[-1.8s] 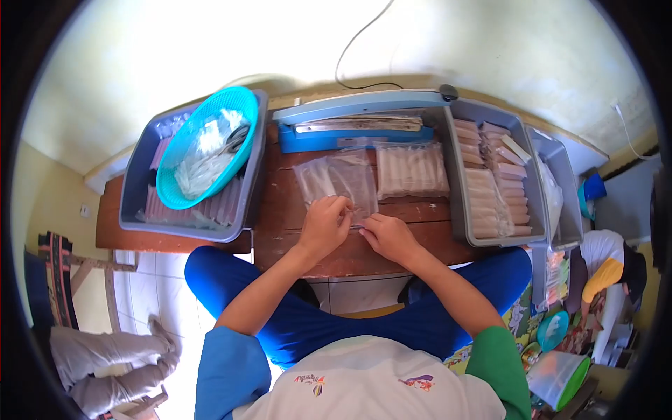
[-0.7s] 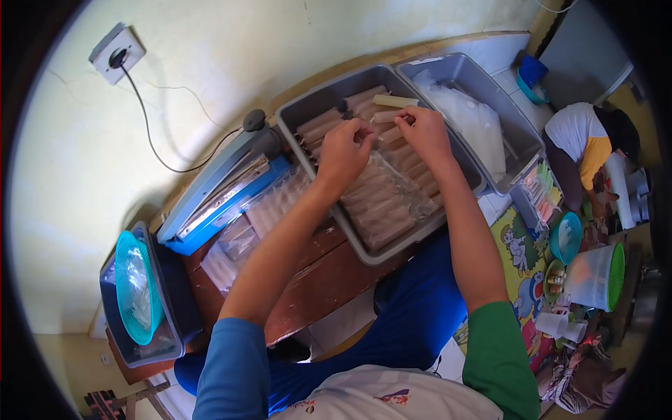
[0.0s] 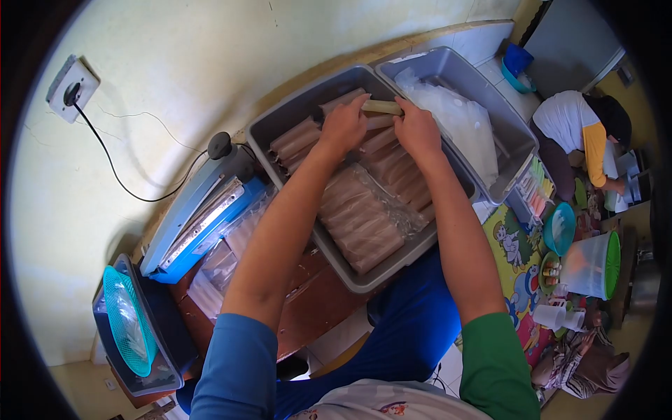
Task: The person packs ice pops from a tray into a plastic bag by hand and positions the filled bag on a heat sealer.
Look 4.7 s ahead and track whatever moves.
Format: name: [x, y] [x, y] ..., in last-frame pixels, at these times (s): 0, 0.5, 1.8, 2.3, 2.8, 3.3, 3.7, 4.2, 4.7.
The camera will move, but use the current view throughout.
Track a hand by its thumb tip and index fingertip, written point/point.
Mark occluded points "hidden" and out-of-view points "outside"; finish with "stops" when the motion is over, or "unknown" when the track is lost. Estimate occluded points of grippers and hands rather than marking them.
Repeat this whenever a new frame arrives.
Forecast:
clear plastic bag: [213, 279] [213, 279] [213, 279] [223, 289] [223, 290] [218, 297] [214, 297] [221, 289] [218, 291]
pale yellow ice pop: [382, 107] [378, 110] [232, 301] [254, 335] [261, 333] [237, 311] [218, 290] [216, 281] [214, 281]
left hand: [361, 114]/[365, 97] [371, 123]/[374, 104] [241, 319]/[241, 307] [231, 327]/[224, 317] [239, 321]/[224, 307] [225, 323]/[214, 313] [223, 323]/[214, 314] [223, 321]/[217, 314] [226, 322]/[222, 318]
right hand: [397, 117]/[397, 102] [392, 120]/[399, 112] [253, 325]/[249, 315] [275, 344]/[271, 340] [278, 335]/[275, 334] [256, 331]/[241, 322] [231, 313]/[222, 303] [232, 304]/[216, 285] [233, 302]/[214, 280]

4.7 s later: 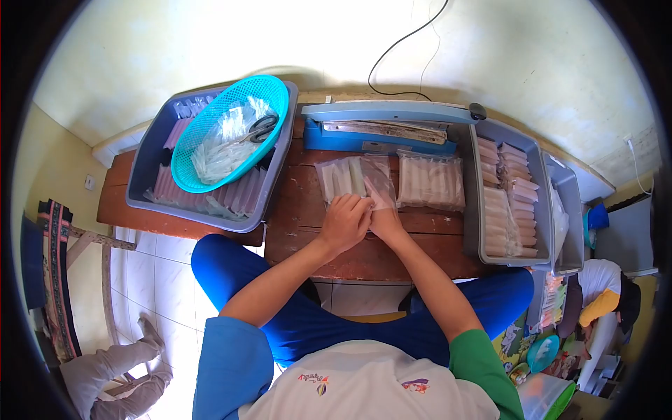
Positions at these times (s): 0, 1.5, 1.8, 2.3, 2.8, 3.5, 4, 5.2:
pink ice pop: hidden [493, 168] [493, 168] [501, 162] [485, 151] [413, 230] [386, 223] [373, 180]
left hand: [368, 210]/[370, 205] [482, 168]/[481, 168] [483, 169]/[482, 168] [495, 170]/[490, 164] [488, 158]/[485, 146] [380, 219]/[382, 196] [376, 204]/[378, 198] [372, 207]/[373, 199]
right hand: [362, 204]/[367, 175] [494, 178]/[496, 172] [496, 176]/[498, 172] [508, 160]/[510, 157] [491, 179]/[499, 162] [435, 235]/[429, 230] [396, 239]/[392, 227] [385, 213]/[387, 180]

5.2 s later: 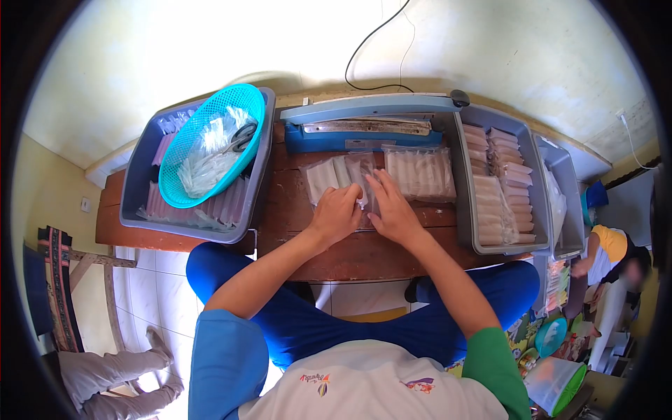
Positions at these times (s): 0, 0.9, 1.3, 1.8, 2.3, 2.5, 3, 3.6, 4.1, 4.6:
pink ice pop: [357, 178] [345, 175] stops
pink ice pop: hidden hidden hidden hidden [484, 153] [487, 154] [482, 157] [496, 138] [446, 167] [389, 216]
left hand: [358, 206]/[358, 198] [357, 207]/[357, 201] [358, 211]/[360, 205] [379, 214]/[382, 200] [470, 175]/[471, 164] [480, 161]/[482, 155] [468, 157]/[467, 153] [489, 147]/[487, 139] [438, 167]/[435, 160] [365, 218]/[359, 187]
right hand: [373, 211]/[370, 178] [366, 199]/[358, 166] [363, 199]/[357, 167] [392, 214]/[386, 184] [487, 164]/[487, 160] [491, 166]/[487, 160] [482, 161]/[485, 154] [495, 143]/[501, 134] [450, 188]/[459, 172] [410, 230]/[409, 223]

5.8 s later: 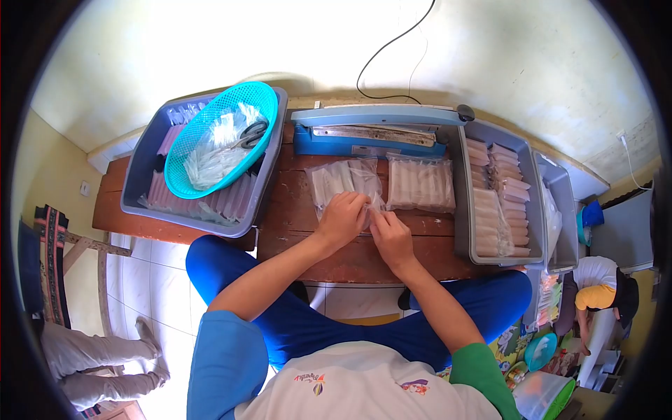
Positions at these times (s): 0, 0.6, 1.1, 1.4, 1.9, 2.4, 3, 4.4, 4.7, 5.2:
pink ice pop: [375, 206] [367, 195] [359, 180] stops
left hand: [363, 208]/[366, 202] [365, 208]/[366, 203] [361, 210]/[365, 205] [362, 211]/[367, 207] [362, 213]/[366, 208] [364, 219]/[372, 210] [459, 195]/[460, 188] [469, 181]/[465, 178] stops
right hand: [374, 221]/[371, 209] [377, 224]/[386, 216] [374, 206]/[372, 175] [375, 194]/[371, 174] [374, 194]/[370, 178] [386, 215]/[380, 199] [481, 181]/[482, 177] [474, 183]/[485, 175] [478, 179]/[483, 174] [474, 183]/[478, 184]

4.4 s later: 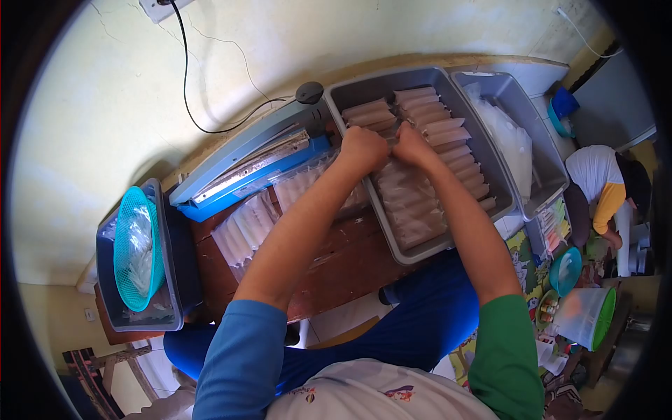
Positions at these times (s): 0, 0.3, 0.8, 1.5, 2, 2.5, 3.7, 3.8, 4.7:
pink ice pop: [387, 136] [389, 141] [388, 143] [394, 137] [337, 168] [299, 253] [279, 253] [280, 253] [259, 236]
left hand: [374, 158]/[370, 156] [374, 156]/[371, 154] [370, 155]/[374, 153] [392, 145]/[387, 130] [338, 196]/[323, 165] [271, 274]/[254, 252] [270, 261]/[266, 259] stops
right hand: [391, 150]/[401, 132] [389, 147]/[395, 136] [386, 154]/[394, 150] [395, 149]/[401, 135] [338, 191]/[338, 160] [303, 270]/[299, 250] [287, 269]/[284, 259] [288, 270]/[287, 258] [281, 252]/[275, 244]

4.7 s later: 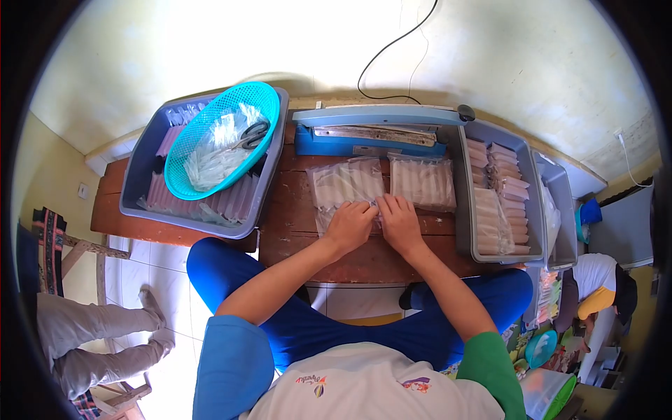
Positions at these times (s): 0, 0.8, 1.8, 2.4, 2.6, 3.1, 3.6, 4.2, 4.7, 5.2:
clear plastic bag: [346, 191] [347, 191] [346, 194] [346, 193] [345, 191] [347, 192] [347, 195] [347, 195] [348, 189] [358, 205]
pale yellow ice pop: [339, 186] [339, 186] [339, 186] [339, 186] [339, 186] [339, 186] [339, 186] [339, 186] [344, 184] [354, 214]
pink ice pop: [350, 184] [350, 184] [350, 184] [350, 184] [350, 184] [350, 184] [350, 184] [350, 184] [355, 183] [368, 215]
pink ice pop: [361, 183] [361, 183] [361, 183] [361, 183] [361, 183] [361, 183] [361, 183] [361, 183] [366, 182] [382, 216]
pink ice pop: [374, 190] [373, 179] [371, 174] [375, 176] [374, 176] [376, 181] [376, 181] [376, 181] [378, 181] [396, 218]
left hand: [370, 220]/[374, 214] [358, 214]/[367, 196] [357, 205]/[364, 185] [350, 209]/[356, 193] [348, 206]/[353, 192] [333, 225]/[348, 206] [320, 233]/[319, 223] [316, 233]/[321, 226] [315, 209]/[315, 205] [311, 180]/[316, 180]
right hand: [384, 212]/[384, 203] [380, 201]/[380, 192] [374, 200]/[372, 186] [372, 200]/[370, 187] [371, 200]/[370, 187] [388, 219]/[384, 206] [392, 219]/[391, 214] [397, 220]/[390, 213] [395, 210]/[392, 205] [415, 188]/[413, 188]

